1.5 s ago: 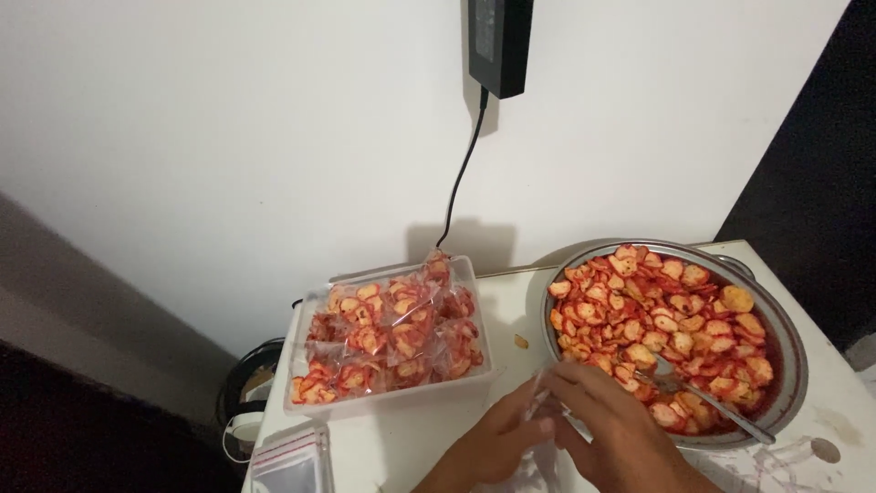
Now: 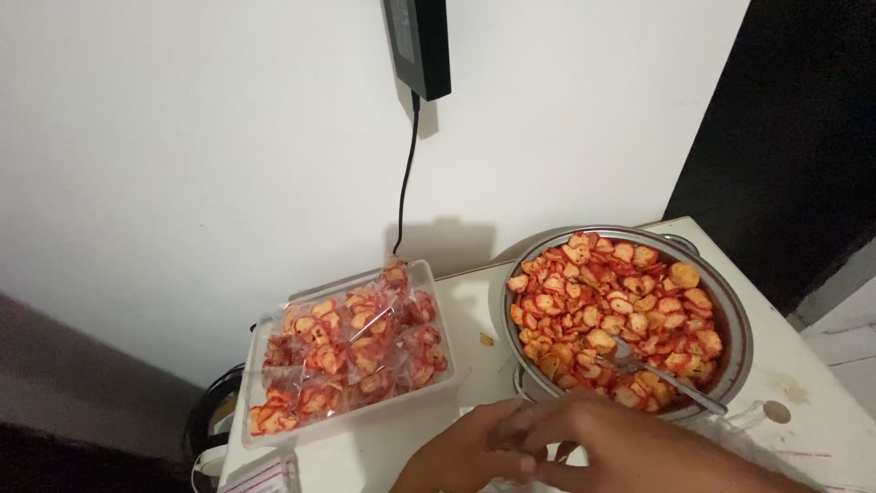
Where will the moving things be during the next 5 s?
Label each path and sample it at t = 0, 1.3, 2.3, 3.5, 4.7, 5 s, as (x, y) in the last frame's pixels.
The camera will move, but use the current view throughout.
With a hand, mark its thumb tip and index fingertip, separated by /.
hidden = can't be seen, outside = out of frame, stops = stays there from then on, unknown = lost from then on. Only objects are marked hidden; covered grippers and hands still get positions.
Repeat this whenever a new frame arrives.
metal spoon: (662, 375) (642, 345) (626, 340) (652, 310) (715, 316) (688, 329)
small clear plastic bag: (517, 468) (530, 316) (536, 320) (561, 339) (551, 335) (549, 334)
left hand: (536, 466)/(549, 435) (554, 343)/(553, 319) (562, 338)/(566, 317) (590, 361)/(588, 314) (568, 344)/(576, 320) (570, 345)/(577, 329)
right hand: (521, 467)/(509, 472) (630, 338)/(647, 350) (634, 341)/(639, 350) (670, 306)/(670, 319) (703, 322)/(771, 315) (694, 334)/(717, 336)

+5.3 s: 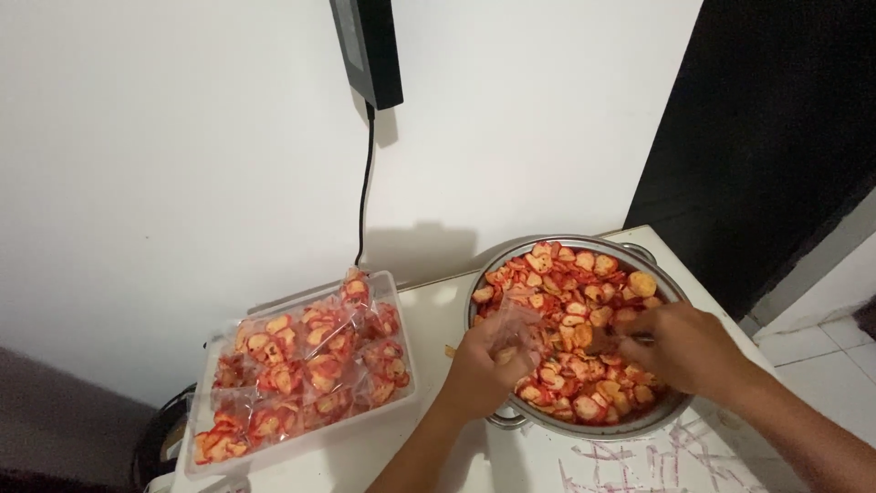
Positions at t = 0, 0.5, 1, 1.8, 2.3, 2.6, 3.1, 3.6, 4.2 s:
metal spoon: (624, 340) (611, 331) (608, 336) (594, 330) (607, 330) (626, 351) (589, 338) (587, 338) (616, 314)
left hand: (534, 351)/(543, 327) (534, 352)/(543, 329) (537, 354)/(544, 328) (535, 351)/(541, 330) (535, 353)/(538, 330) (535, 351)/(539, 327) (536, 352)/(543, 328) (537, 355)/(544, 331) (535, 355)/(523, 311)
right hand: (623, 344)/(631, 343) (630, 332)/(628, 334) (613, 337)/(613, 334) (607, 330)/(600, 332) (621, 330)/(619, 331) (638, 348)/(675, 351) (589, 341)/(588, 339) (592, 339)/(591, 340) (635, 315)/(649, 330)

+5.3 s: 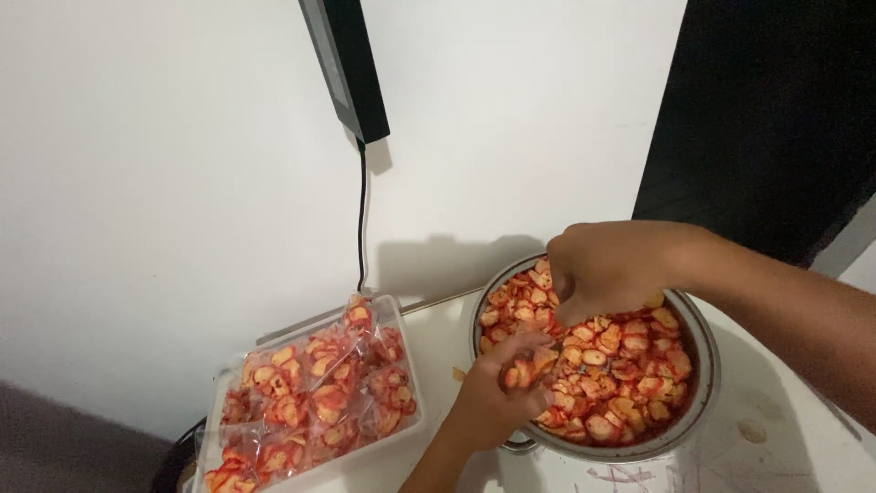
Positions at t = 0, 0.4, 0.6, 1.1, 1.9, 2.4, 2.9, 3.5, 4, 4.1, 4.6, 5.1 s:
metal spoon: (558, 326) (575, 331) (590, 322) (632, 325) (604, 338) (618, 324) (593, 316) (578, 333) (580, 337) (577, 336) (633, 307) (633, 370)
small clear plastic bag: (526, 364) (524, 366) (525, 366) (519, 362) (520, 363) (522, 365) (525, 366) (521, 372) (522, 370) (520, 369) (504, 356) (480, 360)
left hand: (550, 392)/(552, 347) (547, 387)/(549, 345) (544, 384)/(549, 348) (541, 373)/(541, 340) (544, 370)/(531, 332) (544, 375)/(532, 333) (544, 384)/(535, 325) (546, 385)/(540, 335) (545, 382)/(540, 341) (546, 383)/(538, 335) (529, 365)/(527, 334) (484, 362)/(507, 319)
right hand: (565, 316)/(603, 295) (589, 295)/(638, 280) (606, 285)/(656, 271) (647, 319)/(661, 326) (610, 338)/(624, 348) (633, 322)/(647, 325) (607, 306)/(642, 308) (594, 325)/(613, 346) (599, 328)/(645, 340) (597, 327)/(641, 340) (658, 306)/(658, 317) (668, 382)/(651, 377)

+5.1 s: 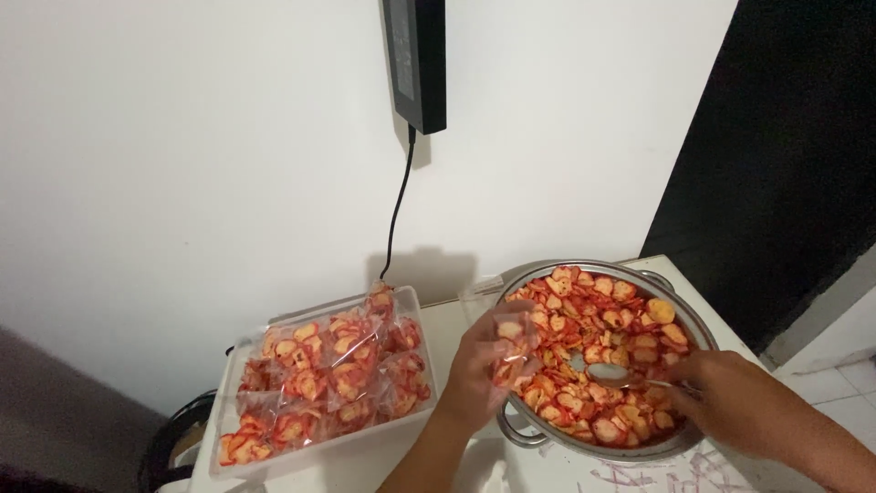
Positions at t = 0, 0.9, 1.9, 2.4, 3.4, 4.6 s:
metal spoon: (641, 381) (616, 378) stops
small clear plastic bag: (508, 348) (491, 472) (515, 446) (505, 441) (505, 481) (510, 481)
left hand: (512, 349)/(536, 311) (481, 487)/(493, 421) (464, 403)/(480, 416) (463, 406)/(483, 408) (495, 434)/(517, 419) (498, 433)/(522, 435)
right hand: (675, 395)/(658, 389) (509, 448)/(492, 435) (537, 408)/(536, 424) (536, 406)/(532, 420) (501, 432)/(492, 418) (511, 420)/(525, 421)

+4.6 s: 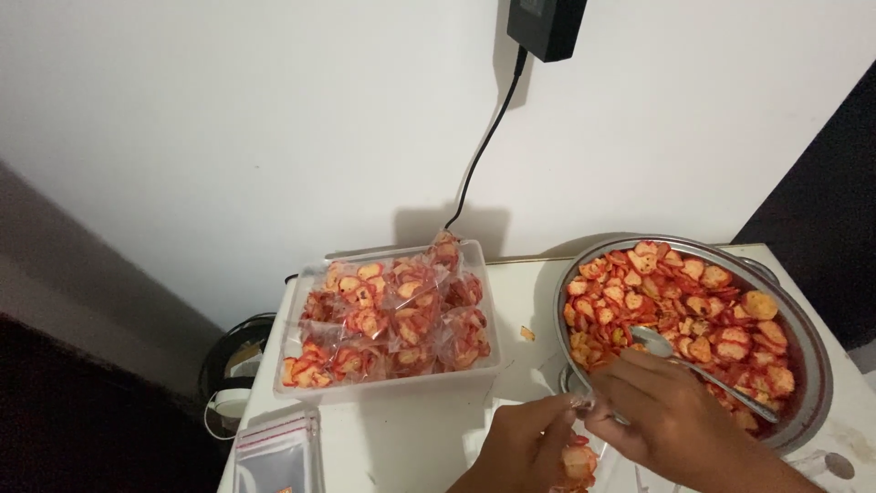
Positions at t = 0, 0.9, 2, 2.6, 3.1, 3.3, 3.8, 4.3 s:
small clear plastic bag: (576, 459) (539, 418) (549, 426) (571, 432) (567, 429) (566, 429) (567, 435) (579, 443)
left hand: (571, 409)/(592, 415) (509, 365)/(527, 356) (525, 376)/(547, 368) (526, 378)/(543, 364) (547, 387)/(554, 381) (549, 389)/(556, 389) (538, 395)/(545, 388) (527, 407)/(554, 399)
right hand: (584, 398)/(600, 402) outside outside/(676, 439) (591, 391)/(575, 388) (576, 386)/(569, 368) (576, 387)/(568, 367) (593, 398)/(582, 395) (607, 412)/(592, 403)

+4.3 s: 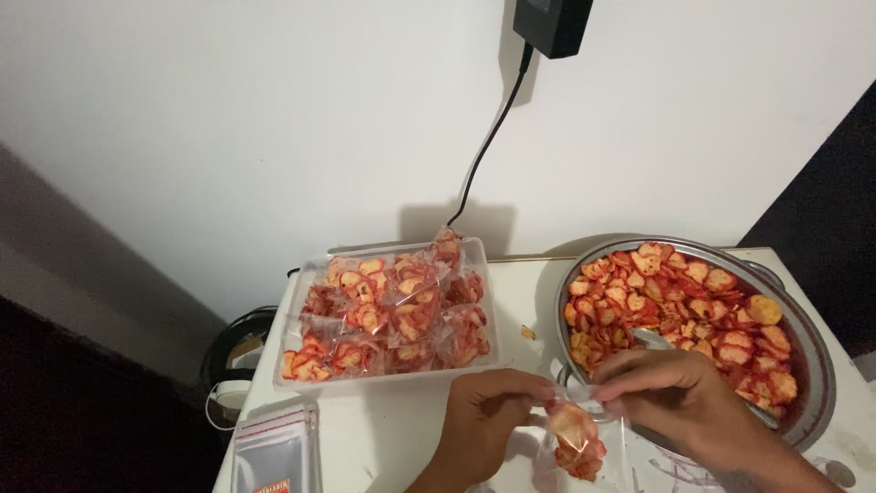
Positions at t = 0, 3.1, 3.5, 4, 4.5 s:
small clear plastic bag: (578, 440) (368, 330) stops
small clear plastic bag: hidden (522, 437) (582, 442) (584, 453) (583, 445)
left hand: (527, 403)/(553, 395) (549, 402)/(545, 382) (577, 426)/(570, 384) (573, 425)/(571, 418) (574, 432)/(563, 422)
right hand: (606, 410)/(591, 401) (561, 468)/(549, 465) (597, 441)/(590, 479) (605, 437)/(605, 428) outside

